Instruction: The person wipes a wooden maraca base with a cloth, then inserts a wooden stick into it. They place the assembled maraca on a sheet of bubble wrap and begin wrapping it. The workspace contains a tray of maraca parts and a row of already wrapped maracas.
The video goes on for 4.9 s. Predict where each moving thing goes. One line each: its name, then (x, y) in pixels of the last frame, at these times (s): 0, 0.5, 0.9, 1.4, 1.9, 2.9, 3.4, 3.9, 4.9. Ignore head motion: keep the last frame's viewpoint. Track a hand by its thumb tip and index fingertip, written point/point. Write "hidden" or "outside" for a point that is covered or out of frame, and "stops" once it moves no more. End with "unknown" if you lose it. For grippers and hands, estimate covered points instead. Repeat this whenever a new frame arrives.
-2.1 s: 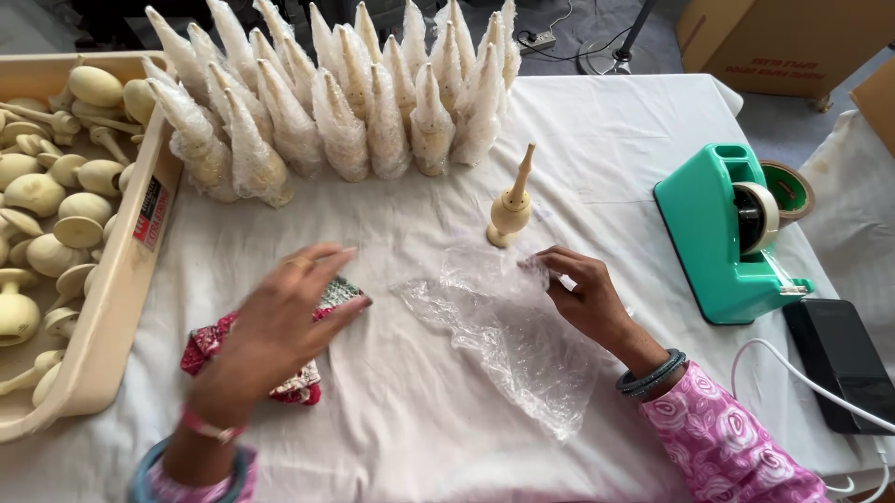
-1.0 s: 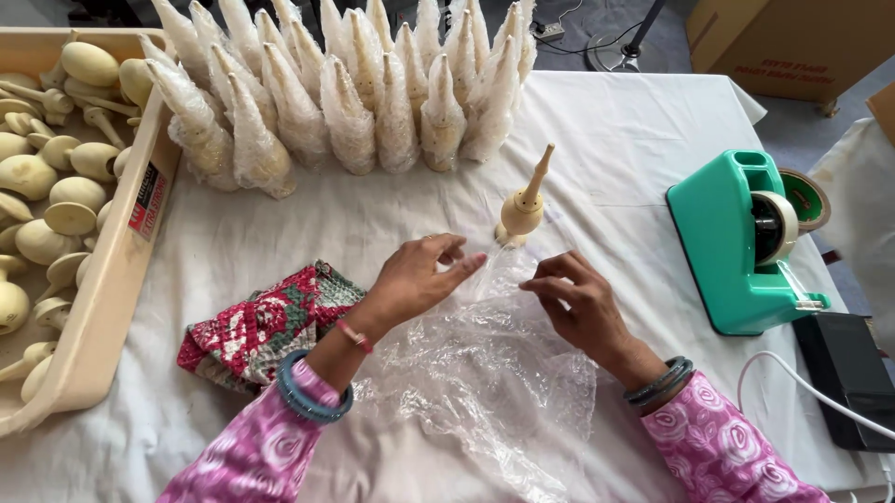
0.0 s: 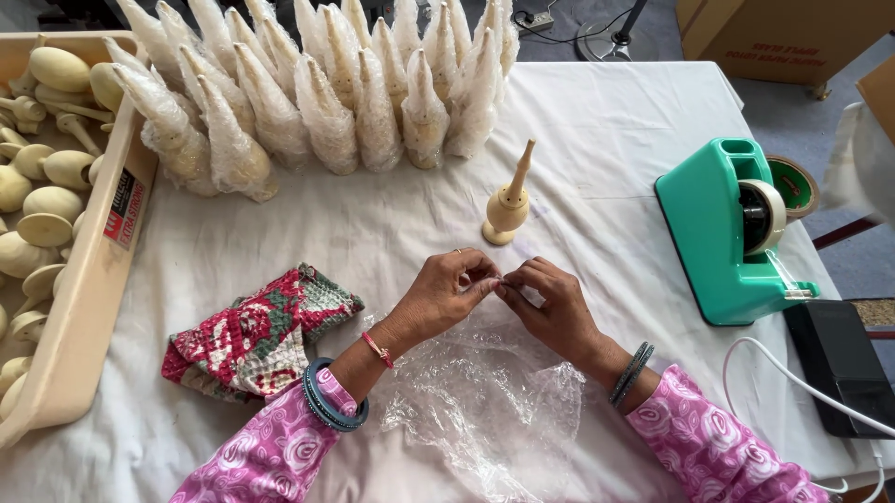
wooden maraca with stick: (509, 204) (509, 204) (509, 204) (509, 204) (509, 204) (509, 204) (509, 204) (509, 204) (611, 167)
clear plastic wrap sheet: (482, 384) (469, 377) (453, 342) (497, 330) (502, 323) (563, 301) (538, 303) (509, 306) (488, 318)
thin strip of clear plastic: hidden hidden hidden (223, 225) (236, 222) (264, 215) hidden hidden hidden
left hand: (500, 285)/(497, 274) (450, 227)/(444, 235) (298, 182)/(303, 195) (81, 188)/(97, 204) (314, 223)/(314, 204) (264, 236)/(259, 225) unknown
right hand: (500, 290)/(504, 284) (459, 275)/(472, 272) (521, 272)/(534, 278) (579, 245)/(593, 264) (585, 244)/(599, 240) (616, 262)/(627, 254) (593, 263)/(604, 257) (568, 251)/(574, 238) (589, 180)/(613, 154)

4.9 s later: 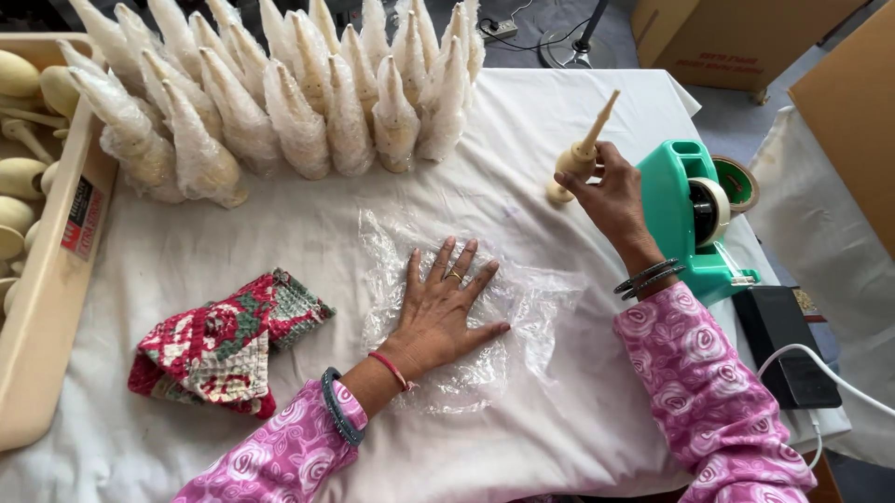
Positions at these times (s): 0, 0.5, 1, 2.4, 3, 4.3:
wooden maraca with stick: (578, 161) (576, 164) (576, 164) (576, 164) (581, 166) (488, 262)
clear plastic wrap sheet: (464, 314) (444, 315) (472, 306) (521, 299) (476, 310) (476, 310)
left hand: (509, 328)/(495, 261) (508, 326)/(492, 257) (508, 320)/(484, 245) (538, 342)/(523, 245) (537, 340)/(525, 247) (406, 240)/(402, 202)
right hand: (557, 174)/(579, 148) (518, 316)/(516, 247) (521, 313)/(508, 283) (576, 361)/(577, 268) (564, 177)/(595, 144) (497, 293)/(488, 236)

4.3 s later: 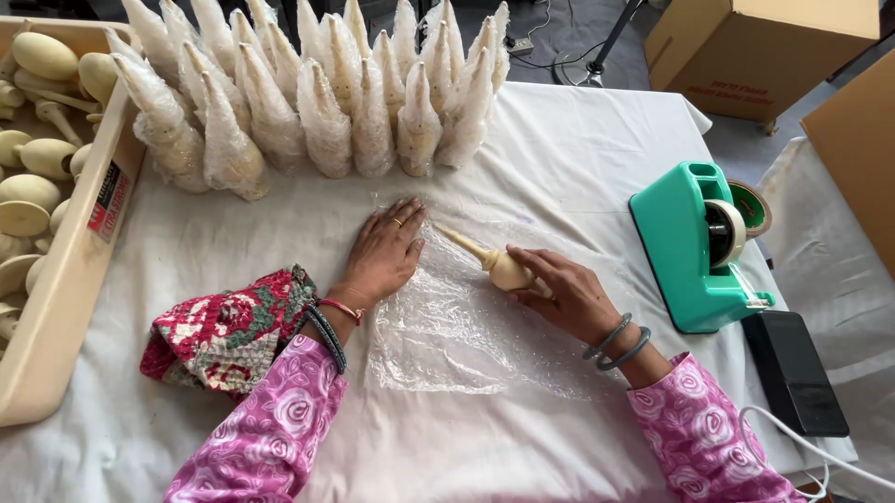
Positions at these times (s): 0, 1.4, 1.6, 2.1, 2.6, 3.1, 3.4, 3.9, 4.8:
clear plastic wrap sheet: (475, 314) (501, 306) (503, 305) (492, 309) (492, 309) (467, 297) stops
left hand: (422, 243)/(421, 206) (513, 295)/(529, 264) (513, 292)/(532, 262) (506, 291)/(528, 263) (510, 291)/(527, 260) (512, 291)/(523, 261) (497, 285)/(503, 233) (501, 275)/(498, 245) (513, 296)/(528, 265)
right hand: (511, 302)/(507, 245) (590, 231)/(595, 236) (619, 214)/(613, 217) (593, 292)/(598, 219) (628, 374)/(643, 329) (558, 263)/(545, 262) (558, 277)/(534, 261) (524, 313)/(494, 285) (599, 240)/(591, 233)

